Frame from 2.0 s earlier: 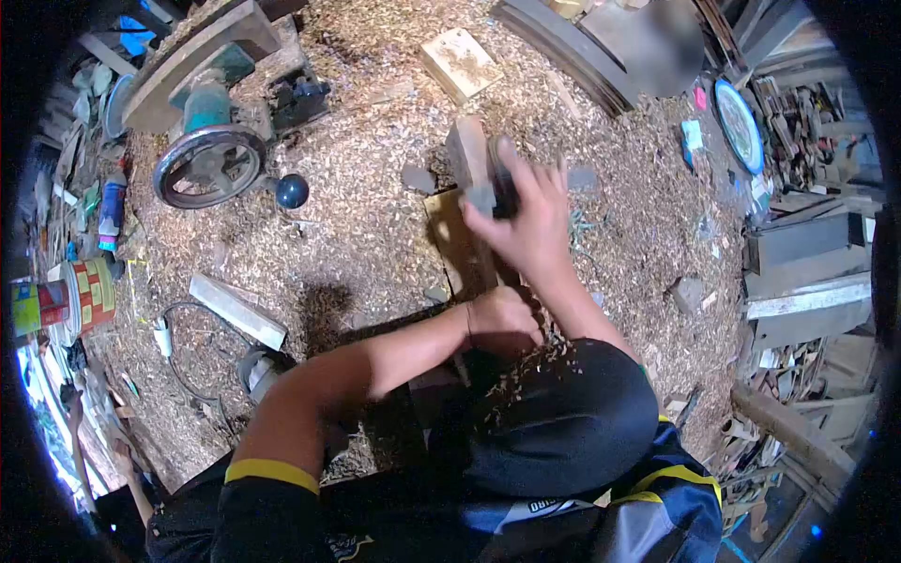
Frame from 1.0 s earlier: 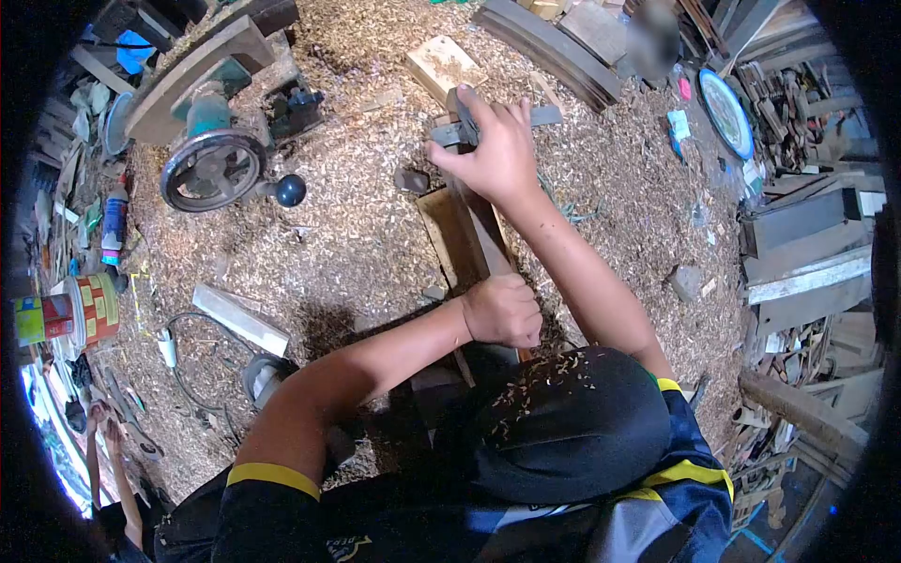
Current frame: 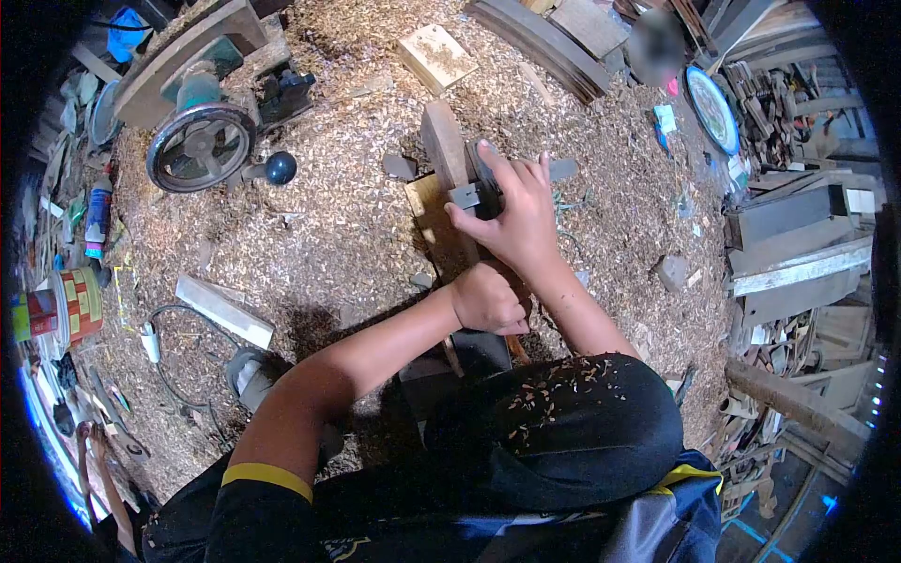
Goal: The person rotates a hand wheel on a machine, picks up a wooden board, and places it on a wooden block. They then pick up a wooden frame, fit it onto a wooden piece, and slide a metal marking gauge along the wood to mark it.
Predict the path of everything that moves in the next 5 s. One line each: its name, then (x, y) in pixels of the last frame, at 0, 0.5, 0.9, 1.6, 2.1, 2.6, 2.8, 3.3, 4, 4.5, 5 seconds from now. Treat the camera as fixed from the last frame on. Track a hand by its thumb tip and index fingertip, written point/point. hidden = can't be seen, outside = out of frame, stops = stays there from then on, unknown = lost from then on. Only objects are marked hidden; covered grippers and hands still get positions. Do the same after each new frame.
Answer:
marking gauge with metal crossbar: (486, 190) (473, 195) (470, 193) (451, 153) (432, 105) (447, 51) (515, 103) (538, 239) (530, 304) (521, 299) (518, 297)
long brown wooden piece: (458, 183) (448, 183) (448, 185) (464, 213) (465, 207) (456, 194) (460, 197) (463, 204) stops
left hand: (523, 325)/(498, 315) (516, 331)/(499, 317) (514, 330)/(505, 314) (511, 314)/(535, 322) (514, 316)/(511, 311) (522, 307)/(509, 306) (520, 310)/(519, 301) (381, 126)/(392, 114) (430, 98)/(444, 103) (428, 96)/(443, 104) (417, 95)/(438, 99)
right hand: (457, 210)/(482, 144) (448, 218)/(467, 147) (444, 216)/(467, 145) (425, 173)/(448, 109) (402, 126)/(428, 72) (404, 63)/(432, 29) (479, 107)/(514, 69) (507, 252)/(540, 201) (496, 322)/(533, 262) (490, 317)/(519, 256) (486, 314)/(513, 251)

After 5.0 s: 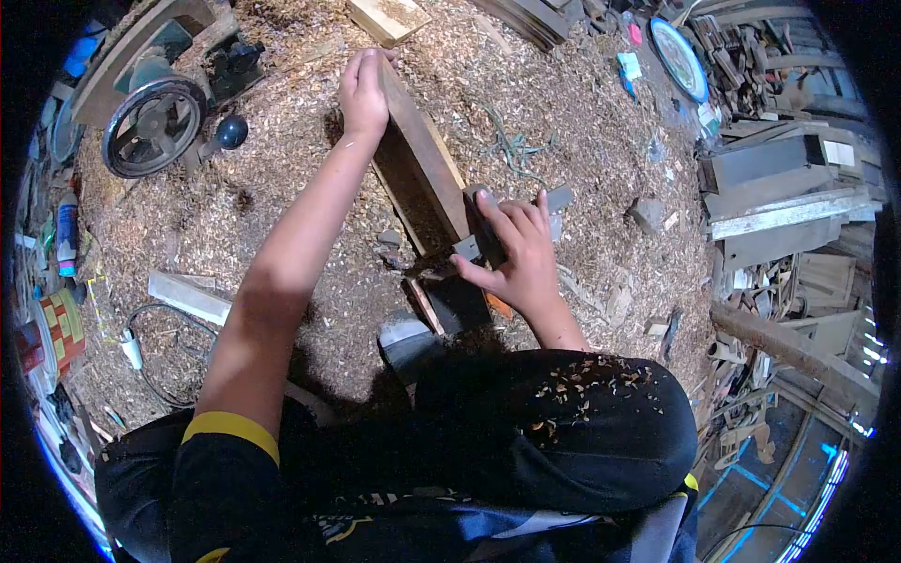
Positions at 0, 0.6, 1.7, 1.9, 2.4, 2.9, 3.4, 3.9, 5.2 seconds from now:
marking gauge with metal crossbar: (489, 239) (487, 237) (487, 233) (474, 214) (453, 176) (453, 180) (453, 176) (466, 197) (502, 243)
long brown wooden piece: (427, 152) (427, 154) (425, 151) (419, 143) (413, 138) (414, 141) (415, 138) (419, 144) (430, 161)
right hand: (458, 262)/(479, 192) (456, 259)/(488, 194) (456, 260)/(482, 204) (447, 244)/(470, 185) (423, 201)/(447, 144) (425, 204)/(449, 148) (425, 202)/(450, 147) (437, 223)/(466, 170) (477, 280)/(498, 231)

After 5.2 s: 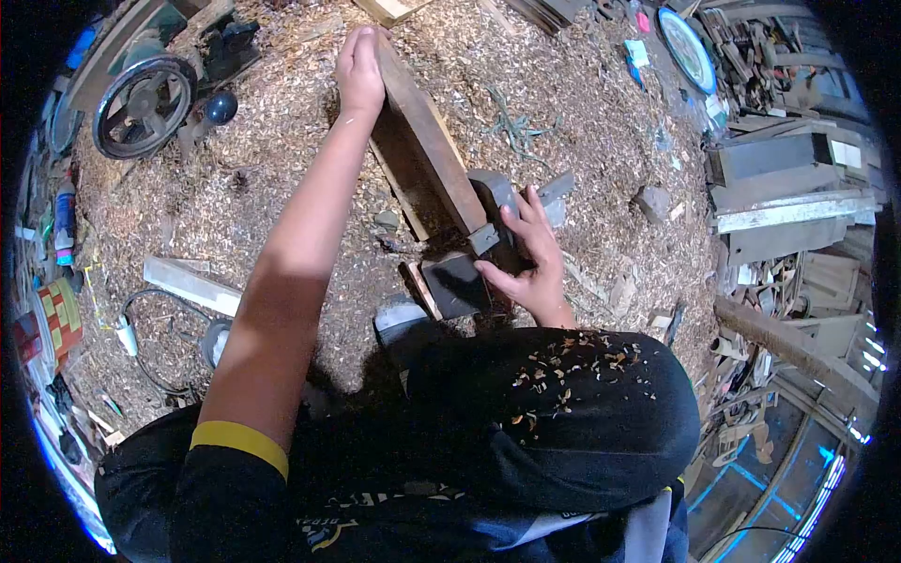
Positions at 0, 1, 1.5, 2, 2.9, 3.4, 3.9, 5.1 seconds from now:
marking gauge with metal crossbar: (503, 225) (499, 223) (497, 225) (496, 225) (457, 150) (469, 181) (451, 136) (451, 142)
long brown wooden piece: (429, 139) (429, 140) (428, 142) (428, 142) (422, 123) stops
right hand: (476, 263)/(499, 212) (469, 252)/(499, 211) (469, 256)/(497, 213) (466, 253)/(494, 212) (425, 177)/(457, 135) (439, 206)/(467, 164) (420, 163)/(450, 122) (420, 178)/(442, 123)

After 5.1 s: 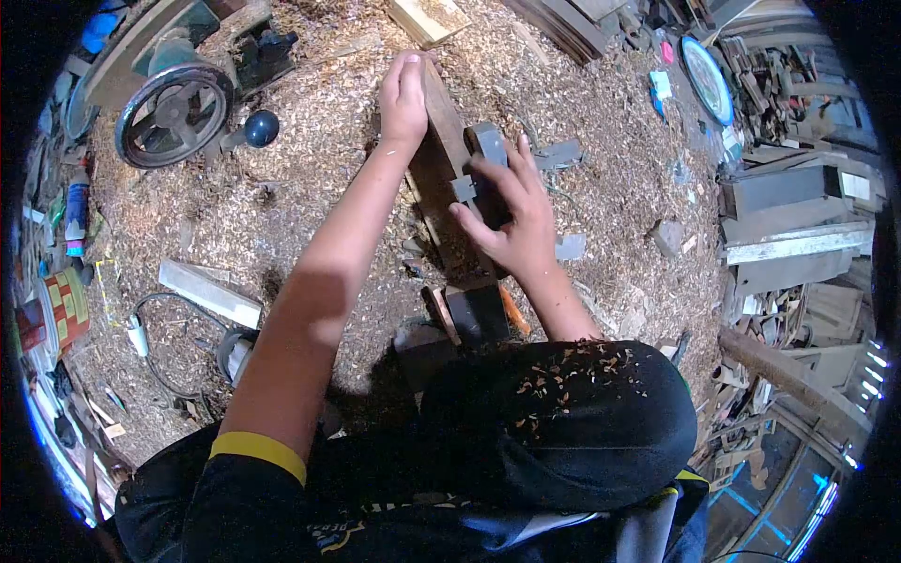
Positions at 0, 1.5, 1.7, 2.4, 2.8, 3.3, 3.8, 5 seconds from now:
marking gauge with metal crossbar: (489, 179) (485, 143) (482, 142) (483, 139) (480, 137) (481, 139) (493, 167) (498, 64)
long brown wooden piece: (453, 152) (463, 172) (464, 171) (457, 163) (454, 162) (456, 164) (452, 158) (459, 159)
left hand: (409, 56)/(433, 60) (441, 180)/(413, 135) (487, 237)/(446, 175) (488, 240)/(464, 191) (503, 245)/(451, 183) (505, 240)/(463, 178) (496, 260)/(476, 199) (496, 238)/(440, 177)
right hand: (455, 212)/(482, 160) (511, 155)/(483, 119) (495, 168)/(478, 121) (447, 167)/(479, 118) (445, 165)/(478, 116) (447, 168)/(481, 121) (462, 203)/(489, 141) (464, 86)/(496, 44)

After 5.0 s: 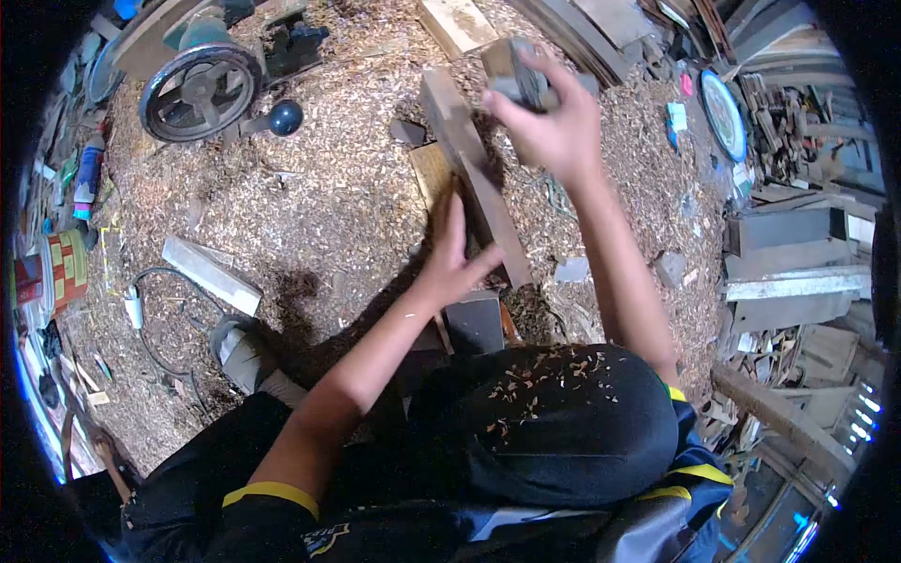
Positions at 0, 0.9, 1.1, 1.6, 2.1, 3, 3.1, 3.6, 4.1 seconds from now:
marking gauge with metal crossbar: (521, 82) (534, 282) (532, 280) (538, 281) (534, 269) (540, 275) (538, 270) (525, 222) (536, 259)
left hand: (502, 253)/(452, 187) (449, 56)/(446, 62) (449, 55)/(445, 62) (449, 58)/(443, 63) (448, 59)/(442, 63) (435, 54)/(446, 63) stops
right hand: (486, 100)/(521, 62) (505, 300)/(531, 254) (503, 303)/(531, 252) (504, 312)/(542, 263) (500, 285)/(539, 245) (509, 296)/(544, 251) (507, 289)/(542, 246) (490, 241)/(527, 201) (502, 276)/(538, 235)

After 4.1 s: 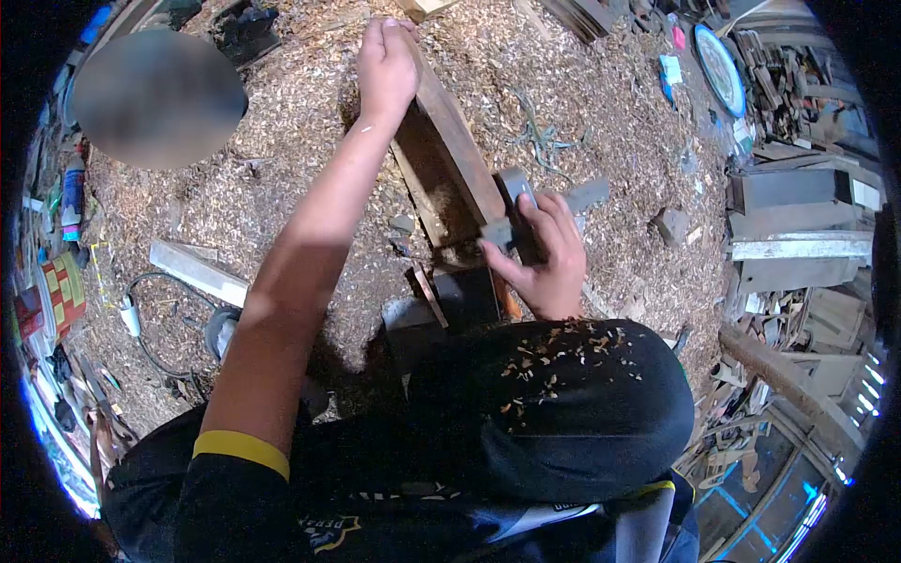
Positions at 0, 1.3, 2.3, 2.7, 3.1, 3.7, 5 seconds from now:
marking gauge with metal crossbar: (521, 222) (490, 169) (477, 133) (468, 131) (398, 44) (387, 15) (546, 113)
long brown wooden piece: (455, 138) (444, 127) (449, 140) (440, 127) (447, 147) (444, 121) (463, 142)
left hand: (389, 20)/(410, 25) (387, 21)/(409, 27) (489, 223)/(451, 155) (489, 236)/(458, 165) (494, 225)/(438, 152) (507, 218)/(440, 141) (449, 51)/(394, 11)
right hand: (486, 242)/(521, 195) (458, 193)/(493, 145) (446, 167)/(477, 115) (437, 164)/(469, 115) (370, 75)/(394, 33) (358, 39)/(387, 3) (521, 120)/(551, 105)

